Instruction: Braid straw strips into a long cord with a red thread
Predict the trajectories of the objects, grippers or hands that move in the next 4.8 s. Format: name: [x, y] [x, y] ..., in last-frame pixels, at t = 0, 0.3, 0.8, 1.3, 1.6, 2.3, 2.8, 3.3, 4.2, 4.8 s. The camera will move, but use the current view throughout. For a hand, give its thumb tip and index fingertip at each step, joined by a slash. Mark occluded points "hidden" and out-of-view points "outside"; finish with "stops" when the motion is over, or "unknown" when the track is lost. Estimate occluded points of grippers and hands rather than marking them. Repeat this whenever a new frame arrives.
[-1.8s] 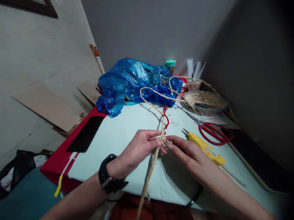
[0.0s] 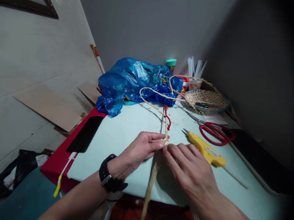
right hand: [170, 153]/[163, 152] [174, 151]/[169, 150] [164, 146]/[165, 154] [172, 150]/[166, 143] [172, 150]/[168, 150] [178, 150]/[175, 152] [170, 143]/[171, 140] [174, 141]/[175, 140] [179, 154]/[175, 161] [163, 148]/[162, 157]

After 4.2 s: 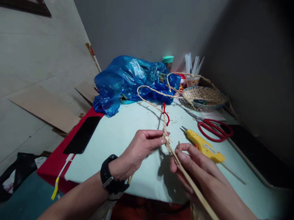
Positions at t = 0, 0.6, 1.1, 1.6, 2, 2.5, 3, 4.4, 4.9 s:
left hand: [169, 140]/[172, 136] [168, 139]/[172, 135] [167, 139]/[170, 132] [166, 138]/[170, 135] [168, 139]/[171, 138] [167, 143]/[168, 141] [165, 140]/[170, 135] [160, 165]/[166, 152] [165, 144]/[169, 148]
right hand: [176, 152]/[174, 160] [161, 147]/[160, 156] [167, 141]/[174, 140] [168, 143]/[171, 142] [179, 149]/[172, 144] [168, 164]/[158, 153] [164, 142]/[157, 140] [162, 142]/[158, 151] [167, 142]/[166, 155]

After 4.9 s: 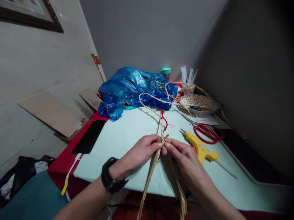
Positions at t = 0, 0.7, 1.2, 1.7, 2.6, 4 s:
left hand: [164, 143]/[167, 147] [163, 146]/[164, 156] [165, 147]/[165, 154] [160, 143]/[163, 145] [156, 151]/[158, 158] [165, 149]/[162, 145]
right hand: [166, 141]/[164, 152] [167, 151]/[168, 158] [167, 160]/[160, 153] [160, 144]/[157, 151] [159, 144]/[157, 157] [164, 150]/[163, 161]

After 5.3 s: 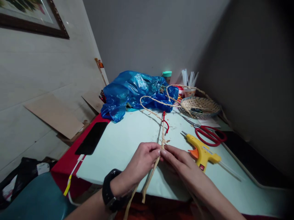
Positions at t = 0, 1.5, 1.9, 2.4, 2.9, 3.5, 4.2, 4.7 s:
braided straw cord: [163, 137] [166, 139] [165, 138] [163, 138] [159, 140] [164, 143] stops
left hand: [164, 150]/[167, 157] [165, 148]/[166, 152] [168, 151]/[170, 157] [166, 153]/[169, 156] [161, 152]/[164, 148] [157, 155]/[158, 163] [160, 186]/[165, 166] [167, 158]/[167, 161]
right hand: [163, 149]/[161, 160] [167, 149]/[168, 163] [167, 154]/[160, 157] [169, 173]/[160, 162] [166, 152]/[166, 153] [163, 156]/[160, 160] [164, 158]/[162, 168] [166, 157]/[158, 158]

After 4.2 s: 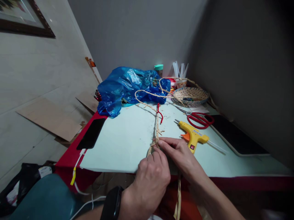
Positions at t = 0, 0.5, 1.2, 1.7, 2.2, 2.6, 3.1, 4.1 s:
left hand: [157, 165]/[160, 149] [161, 140]/[161, 144] [160, 141]/[157, 151] [161, 142]/[162, 144] [156, 145]/[156, 143] [154, 146]/[153, 152] [157, 152]/[162, 153] [160, 145]/[159, 155]
right hand: [158, 141]/[157, 150] [159, 140]/[153, 143] [166, 152]/[157, 150] [159, 141]/[157, 147] [156, 143]/[157, 153] [156, 142]/[157, 150] [157, 143]/[156, 147] [166, 152]/[168, 157]

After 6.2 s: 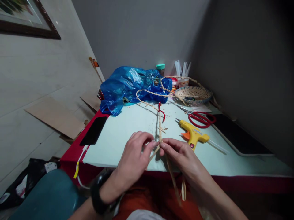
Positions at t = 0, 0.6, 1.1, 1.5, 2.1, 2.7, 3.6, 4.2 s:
left hand: [158, 144]/[159, 148] [162, 147]/[167, 154] [162, 147]/[165, 147] [160, 149]/[158, 144] [160, 167]/[165, 168] [159, 148]/[162, 148] [161, 151]/[167, 155] [160, 154]/[159, 147]
right hand: [160, 143]/[161, 154] [165, 150]/[167, 158] [163, 150]/[160, 148] [157, 146]/[157, 144] [160, 147]/[163, 158] [162, 149]/[159, 156] [170, 177]/[159, 157] [159, 149]/[157, 150]

